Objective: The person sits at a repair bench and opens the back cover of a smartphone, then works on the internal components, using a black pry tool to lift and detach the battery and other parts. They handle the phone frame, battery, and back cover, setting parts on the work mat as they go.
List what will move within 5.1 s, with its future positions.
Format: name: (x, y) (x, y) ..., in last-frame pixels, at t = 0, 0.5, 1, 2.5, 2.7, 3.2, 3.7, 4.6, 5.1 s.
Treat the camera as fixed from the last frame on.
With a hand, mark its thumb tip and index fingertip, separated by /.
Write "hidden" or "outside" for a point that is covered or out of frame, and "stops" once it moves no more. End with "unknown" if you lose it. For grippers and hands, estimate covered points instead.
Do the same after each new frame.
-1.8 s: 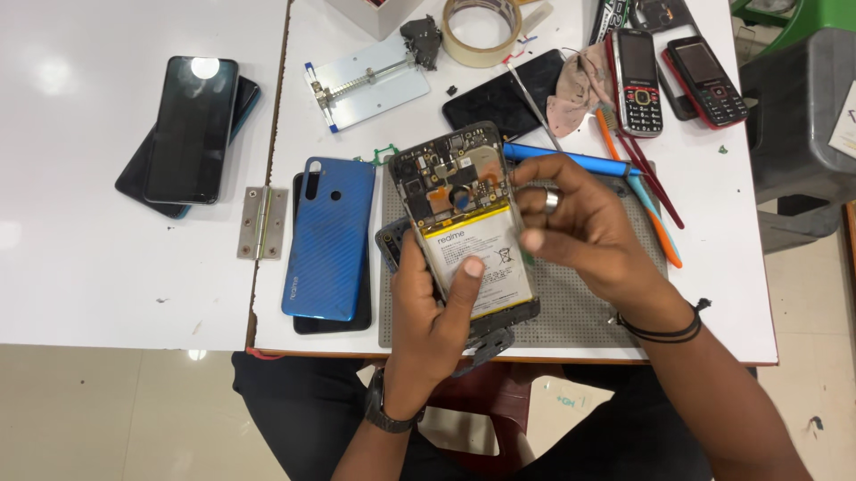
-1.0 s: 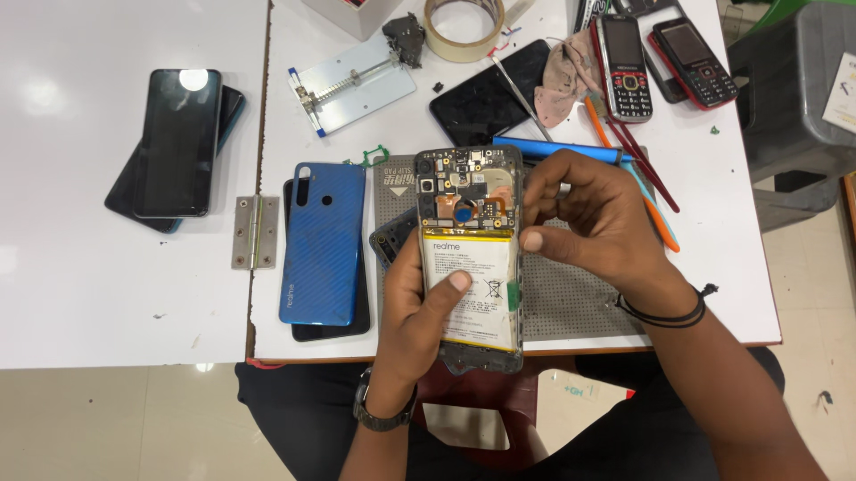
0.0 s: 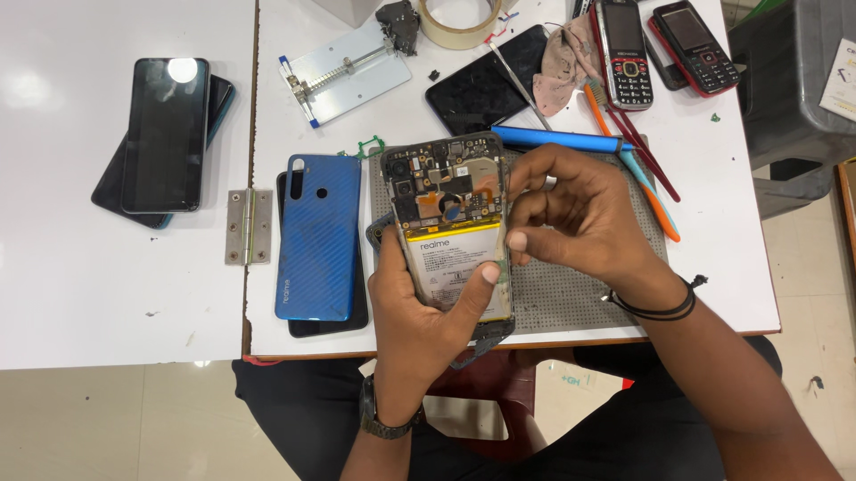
opened smartphone with exposed battery: (448, 238) (447, 242) (466, 245) (474, 253) (481, 259) (488, 262) (476, 258) stops
left hand: (495, 269)/(452, 227) (494, 268)/(442, 231) (508, 277)/(453, 237) (509, 289)/(452, 251) (511, 292)/(453, 252) (515, 297)/(462, 259) (513, 294)/(459, 254) (503, 292)/(460, 237) (507, 298)/(467, 247)
right hand: (513, 238)/(512, 194) (508, 237)/(507, 191) (522, 214)/(533, 184) (540, 218)/(528, 213) (545, 210)/(534, 218) (557, 208)/(544, 226) (562, 202)/(520, 201) (532, 223)/(527, 182) (531, 223)/(534, 181)

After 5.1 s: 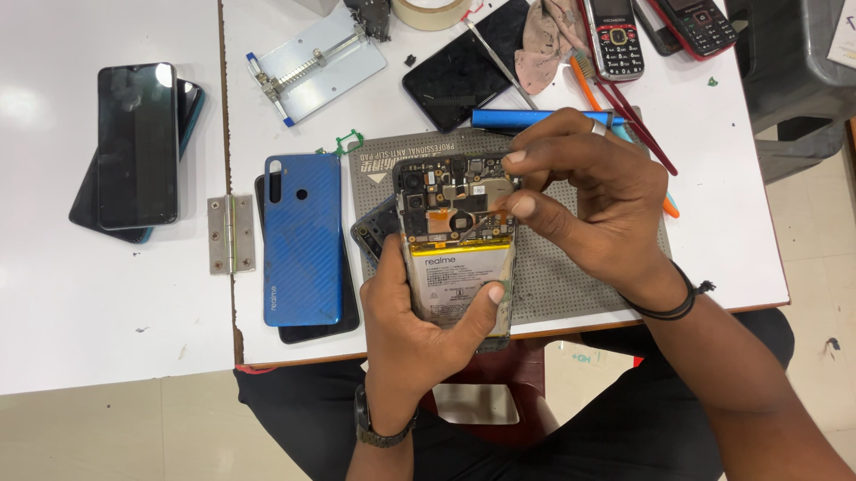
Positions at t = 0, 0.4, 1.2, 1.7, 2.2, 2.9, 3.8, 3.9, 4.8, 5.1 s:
opened smartphone with exposed battery: (457, 250) (453, 243) (404, 247) (407, 241) (384, 239) (399, 243) (395, 236) (396, 238) (361, 251) (362, 250)
black tweezers: hidden hidden hidden hidden hidden (527, 133) (532, 198) (541, 197) (525, 247) (522, 250)
dark hollow phone frame: (391, 247) (391, 247) (391, 247) (391, 247) (442, 207) (432, 198) stops
left hand: (498, 288)/(454, 237) (524, 287)/(439, 213) (461, 256)/(408, 207) (455, 245)/(408, 203) (430, 239)/(380, 200) (443, 247)/(399, 202) (433, 229)/(388, 205) (432, 232)/(386, 207) (401, 247)/(340, 232) (400, 247)/(337, 230)
right hand: (517, 209)/(517, 164) (507, 200)/(510, 160) (580, 106)/(588, 101) (486, 173)/(491, 159) (472, 149)/(479, 143) (509, 137)/(519, 131) (531, 223)/(511, 172) (530, 222)/(516, 187) (475, 251)/(465, 232) (469, 255)/(464, 230)

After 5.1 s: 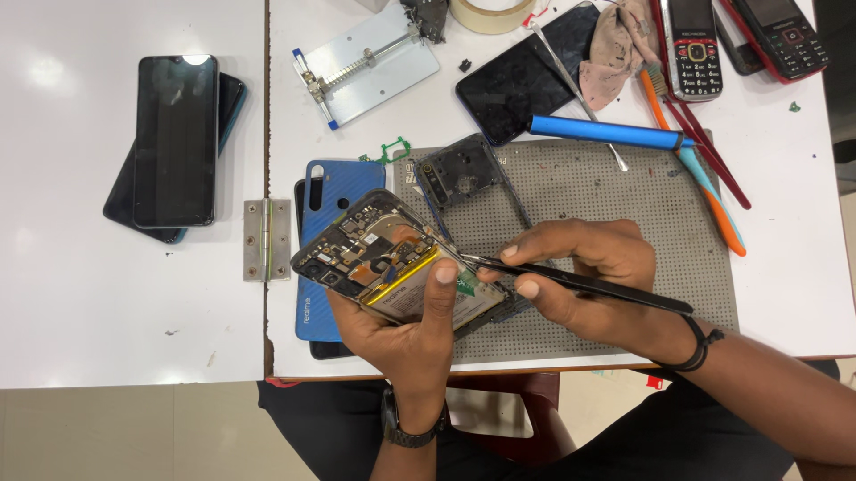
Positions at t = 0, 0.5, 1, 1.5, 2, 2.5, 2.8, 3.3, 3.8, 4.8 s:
opened smartphone with exposed battery: (403, 267) (405, 267) (402, 269) (404, 268) (411, 268) (417, 271) (419, 269) (433, 283) (442, 289) (448, 286)
black tweezers: (578, 282) (577, 287) (576, 298) (574, 289) (572, 280) (567, 283) (570, 281) (594, 289) stops
left hand: (445, 268)/(376, 243) (444, 269)/(380, 245) (438, 267)/(372, 243) (441, 271)/(383, 245) (454, 274)/(386, 247) (462, 275)/(390, 251) (464, 274)/(393, 245) (481, 280)/(427, 250) (491, 286)/(448, 251) (495, 283)/(443, 248)
right hand: (518, 283)/(512, 254) (510, 284)/(509, 255) (506, 289)/(510, 272) (513, 292)/(507, 277) (522, 282)/(508, 268) (524, 284)/(509, 268) (524, 280)/(508, 263) (507, 279)/(504, 258) (508, 282)/(501, 268) (516, 274)/(510, 262)

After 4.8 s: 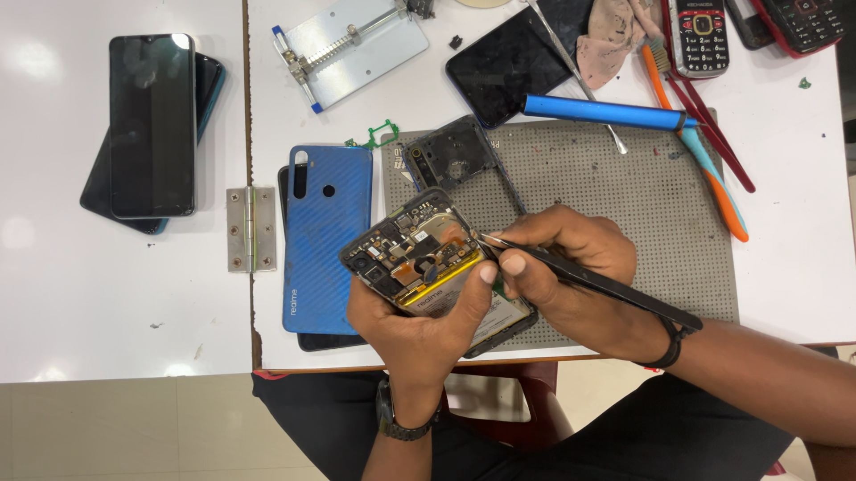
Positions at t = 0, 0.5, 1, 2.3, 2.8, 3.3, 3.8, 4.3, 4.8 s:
black tweezers: (588, 278) (590, 280) (595, 274) (614, 260) (613, 267) (606, 272) (606, 254) (631, 241) (604, 270)
left hand: (485, 270)/(432, 234) (485, 272)/(430, 239) (488, 279)/(435, 244) (499, 286)/(459, 245) (494, 279)/(453, 239) (500, 274)/(457, 232) (499, 277)/(454, 233) (503, 276)/(460, 232) (509, 275)/(472, 234)
right hand: (508, 260)/(502, 248) (509, 263)/(503, 251) (510, 262)/(502, 254) (524, 256)/(515, 255) (527, 261)/(518, 249) (515, 251)/(514, 238) (524, 246)/(513, 238) (587, 208)/(563, 156) (510, 241)/(504, 214)

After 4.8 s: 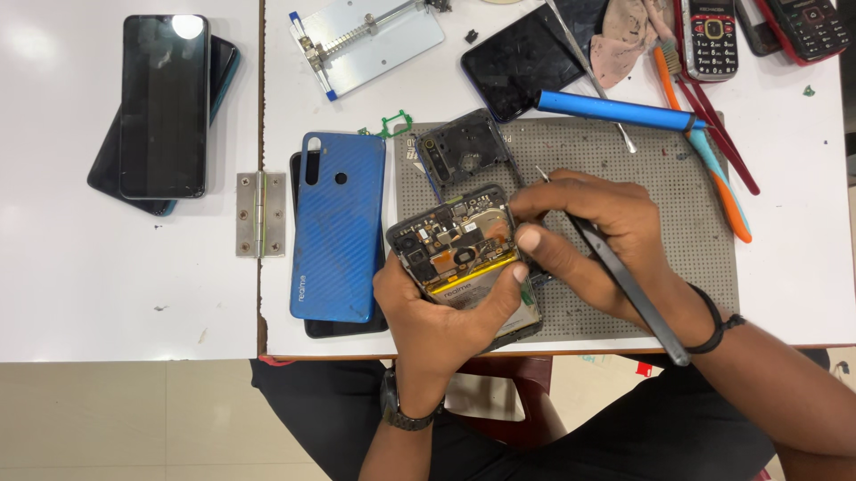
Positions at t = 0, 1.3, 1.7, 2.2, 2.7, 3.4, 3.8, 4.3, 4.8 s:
opened smartphone with exposed battery: (465, 270) (476, 271) (483, 272) (492, 278) (492, 278) (493, 281) (495, 288) (506, 303) (523, 329)
black tweezers: (615, 267) (634, 259) (631, 265) (644, 265) (648, 259) (648, 268) (644, 274) (668, 286) (674, 304)
left hand: (521, 269)/(485, 228) (533, 276)/(497, 226) (540, 284)/(500, 230) (546, 294)/(507, 239) (545, 293)/(510, 241) (544, 289)/(516, 240) (541, 273)/(499, 242) (550, 297)/(503, 271) (559, 317)/(506, 299)
right hand: (523, 236)/(517, 210) (550, 233)/(531, 228) (539, 238)/(525, 228) (550, 239)/(537, 232) (548, 240)/(545, 239) (550, 240)/(544, 231) (544, 251)/(550, 236) (574, 268)/(556, 258) (574, 292)/(561, 277)

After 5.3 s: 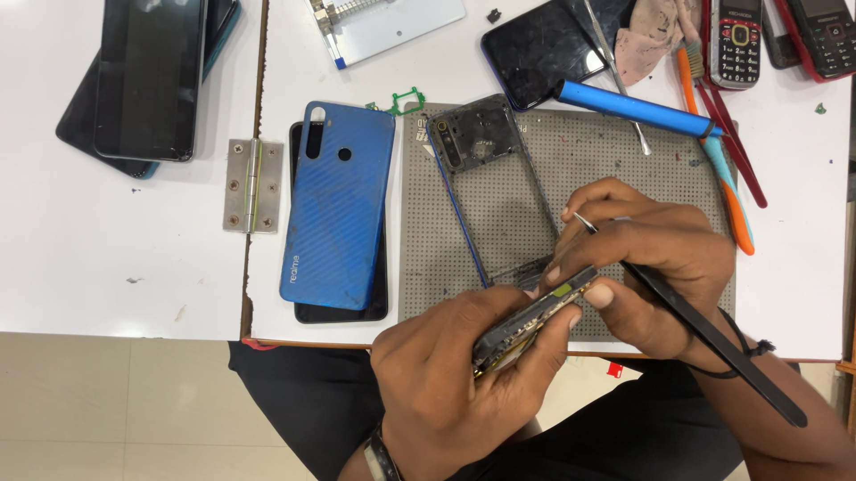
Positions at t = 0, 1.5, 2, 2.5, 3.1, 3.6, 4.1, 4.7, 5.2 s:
opened smartphone with exposed battery: (531, 327) (567, 356) (567, 350) (557, 347) (553, 349) (567, 357) (542, 76) (546, 108) (563, 99)
black tweezers: (690, 318) (686, 360) (679, 357) (697, 350) (692, 356) (698, 362) (711, 83) (680, 114) (713, 117)
left hand: (570, 317)/(516, 302) (580, 341)/(537, 325) (578, 335)/(536, 326) (574, 338)/(531, 324) (574, 340)/(530, 323) (583, 334)/(542, 324) (651, 9)/outside (612, 43)/(571, 37) (637, 53)/(590, 28)
right hand: (581, 292)/(566, 277) (599, 314)/(576, 279) (603, 314)/(571, 272) (616, 311)/(571, 276) (611, 317)/(571, 282) (614, 307)/(589, 289) outside/(614, 0) (625, 16)/(592, 23) (651, 26)/(617, 9)

